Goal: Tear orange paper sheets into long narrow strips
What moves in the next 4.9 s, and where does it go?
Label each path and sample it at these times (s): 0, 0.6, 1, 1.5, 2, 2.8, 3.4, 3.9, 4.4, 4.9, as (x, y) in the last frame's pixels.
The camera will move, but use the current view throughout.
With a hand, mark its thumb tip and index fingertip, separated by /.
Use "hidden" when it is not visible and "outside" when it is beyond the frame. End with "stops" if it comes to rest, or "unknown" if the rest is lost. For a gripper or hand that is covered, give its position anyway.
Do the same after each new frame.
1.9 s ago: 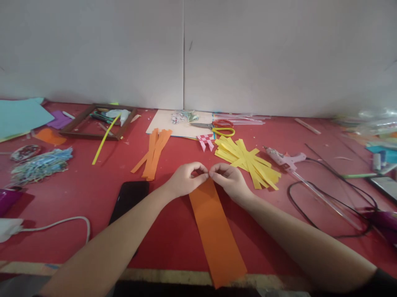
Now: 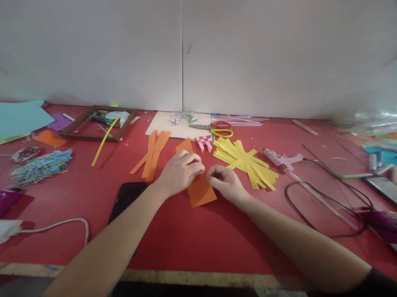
wide orange paper sheet: (196, 175) (191, 159) (189, 151) (189, 150) (189, 158) (193, 169) (203, 198) (209, 212) (229, 205) (209, 225)
left hand: (199, 168)/(200, 173) (190, 159)/(194, 164) (196, 165)/(200, 171) (202, 172)/(202, 176) (193, 160)/(196, 164) (191, 155)/(185, 154) (196, 165)/(190, 154) (200, 165)/(199, 162) (200, 162)/(195, 169) (204, 168)/(197, 171)
right hand: (208, 179)/(209, 179) (221, 168)/(221, 166) (211, 175)/(211, 178) (211, 179)/(211, 181) (211, 178)/(212, 179) (220, 159)/(213, 164) (207, 169)/(208, 173) (208, 168)/(214, 176) (211, 166)/(215, 175) (208, 170)/(211, 167)

